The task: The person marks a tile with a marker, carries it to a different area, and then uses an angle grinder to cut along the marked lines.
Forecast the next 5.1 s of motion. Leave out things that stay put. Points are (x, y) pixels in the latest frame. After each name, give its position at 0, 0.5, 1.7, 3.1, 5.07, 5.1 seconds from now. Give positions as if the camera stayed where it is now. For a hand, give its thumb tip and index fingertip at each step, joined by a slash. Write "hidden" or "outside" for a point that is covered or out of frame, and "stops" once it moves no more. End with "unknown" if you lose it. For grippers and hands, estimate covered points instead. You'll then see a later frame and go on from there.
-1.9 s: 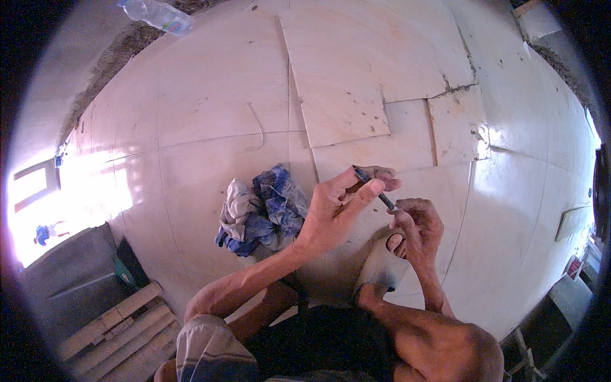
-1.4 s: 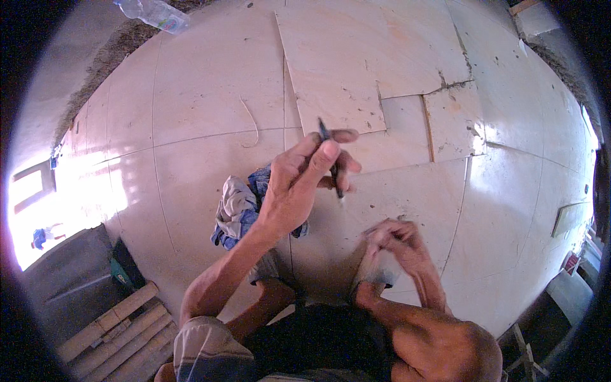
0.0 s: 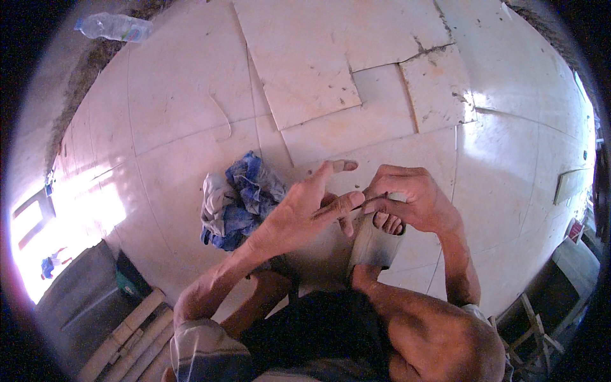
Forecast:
black marker pen: (364, 202) hidden (196, 134) (190, 140) hidden hidden
large notched cream tile: (329, 36) (329, 36) (329, 36) (331, 32) (64, 203) hidden
left hand: (360, 198)/(354, 171) (336, 187)/(326, 163) (197, 141)/(185, 129) (250, 87)/(254, 100) (59, 270)/(85, 303) (52, 296)/(78, 327)
right hand: (374, 203)/(369, 200) (348, 193)/(348, 177) (474, 82)/(476, 93) (479, 74)/(470, 90) (584, 227)/(572, 225) (592, 242)/(578, 237)

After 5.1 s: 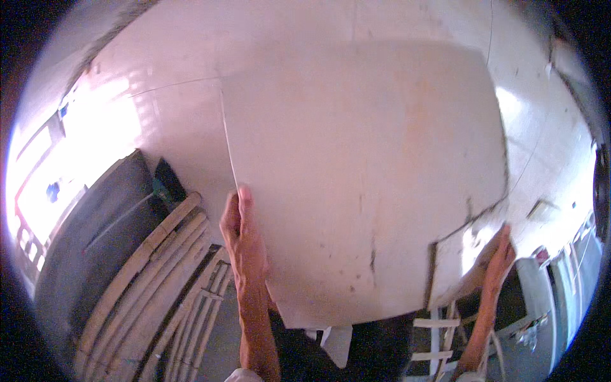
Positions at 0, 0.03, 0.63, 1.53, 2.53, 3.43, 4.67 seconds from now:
large notched cream tile: (361, 167) (360, 183) (106, 378) (45, 297) (50, 275) (47, 231) (47, 203)
small broken tile piece: (463, 258) (464, 265) outside hidden hidden (33, 201) (43, 181)
full square cream tile: hidden hidden (307, 377) (186, 337) (99, 287) (55, 215) (54, 193)
left hand: (242, 190)/(255, 207) (229, 211)/(244, 228) outside/(150, 376) (94, 350)/(98, 344) (87, 326)/(90, 319) (63, 263)/(65, 259) (58, 219)/(59, 217)
right hand: (505, 230)/(504, 228) (506, 239)/(504, 236) outside unknown

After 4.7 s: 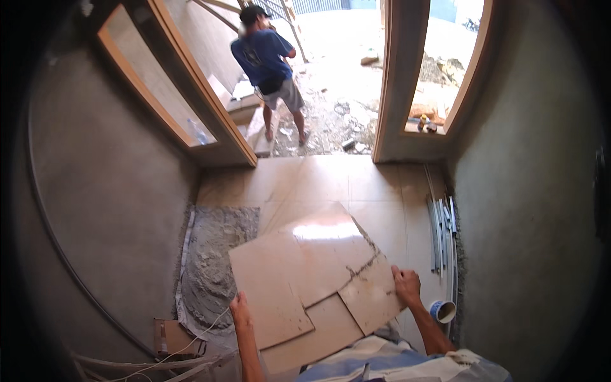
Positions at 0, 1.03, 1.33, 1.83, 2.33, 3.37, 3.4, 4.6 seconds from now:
large notched cream tile: (298, 267) (314, 91) (330, 71) (352, 55) (377, 54) (381, 82) (381, 83) (387, 86)
small broken tile piece: (370, 294) (352, 112) (360, 91) (368, 69) (388, 62) (390, 92) stops
full square cream tile: (327, 329) (321, 100) (333, 76) (346, 53) (373, 50) (381, 81) stops
left hand: (240, 295)/(247, 296) (278, 100)/(280, 106) (297, 76)/(298, 81) (329, 52)/(331, 54) (359, 47)/(359, 50) (375, 75)/(373, 78) (374, 76)/(373, 79) (382, 90)/(381, 91)
right hand: (394, 266)/(399, 280) (366, 97)/(368, 106) (374, 77)/(376, 85) (383, 65)/(381, 71) (399, 66)/(397, 70) (400, 94)/(398, 98) (400, 94)/(397, 98) (394, 101)/(394, 104)

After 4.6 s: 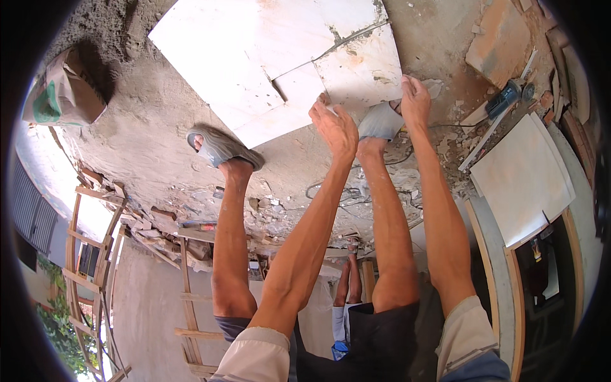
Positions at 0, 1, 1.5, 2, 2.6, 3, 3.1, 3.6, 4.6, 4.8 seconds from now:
large notched cream tile: (263, 38) (263, 38) (263, 38) (263, 38) (273, 34) (267, 26) (257, 27) (182, 18) hidden hidden
small broken tile piece: (361, 72) (379, 89) outside hidden hidden hidden hidden hidden hidden hidden
left hand: (337, 106)/(323, 97) (344, 106)/(346, 110) (291, 202)/(293, 182) (193, 115)/(197, 109) (205, 93)/(206, 99) (193, 98)/(197, 104) (178, 99)/(186, 105) (119, 118)/(133, 118) unknown
right hand: (404, 78)/(404, 77) (422, 112)/(429, 103) outside outside (393, 11)/(397, 12) (399, 6)/(406, 13) (400, 0)/(403, 6) outside unknown

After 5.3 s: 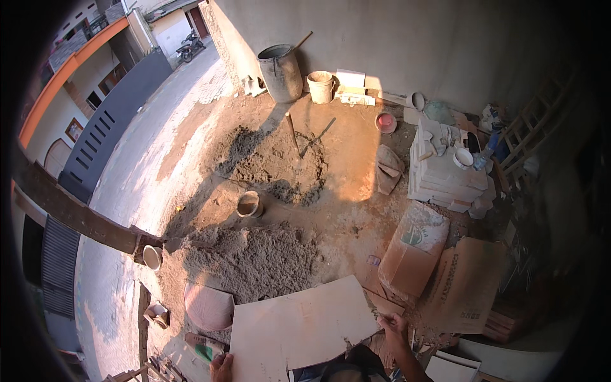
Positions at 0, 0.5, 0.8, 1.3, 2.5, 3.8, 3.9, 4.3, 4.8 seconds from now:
large notched cream tile: (298, 327) (335, 183) (350, 129) (358, 85) (372, 95) (367, 95) stops
left hand: (233, 356)/(228, 356) (268, 196)/(269, 203) (301, 129)/(301, 136) (322, 81)/(321, 88) (353, 92)/(352, 96) (350, 87)/(350, 90) (349, 88)/(349, 91) (353, 88)/(354, 91) (326, 96)/(325, 99)
right hand: (380, 319)/(382, 319) (410, 197)/(412, 201) (413, 150)/(415, 154) (404, 100)/(405, 103) (402, 104)/(403, 106) (395, 97)/(397, 101) (394, 96)/(395, 102) (387, 101)/(391, 105) (394, 126)/(397, 133)

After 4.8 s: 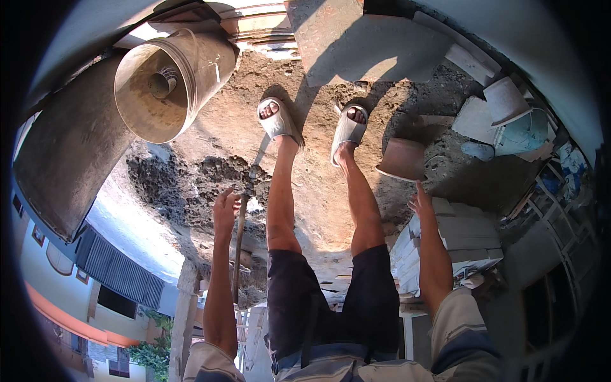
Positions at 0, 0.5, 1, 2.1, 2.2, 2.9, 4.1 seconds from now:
cement-stained red bucket: (402, 159) (419, 167) (113, 297) (65, 154) (65, 152) (28, 244) (452, 114)
left hand: (231, 196)/(232, 188) (269, 230)/(261, 218) (144, 330)/(129, 301) (72, 231)/(82, 227) (71, 229)/(81, 226) (83, 220)/(91, 212) (269, 332)/(267, 325)
right hand: (417, 182)/(416, 190) (414, 189)/(421, 175) unknown

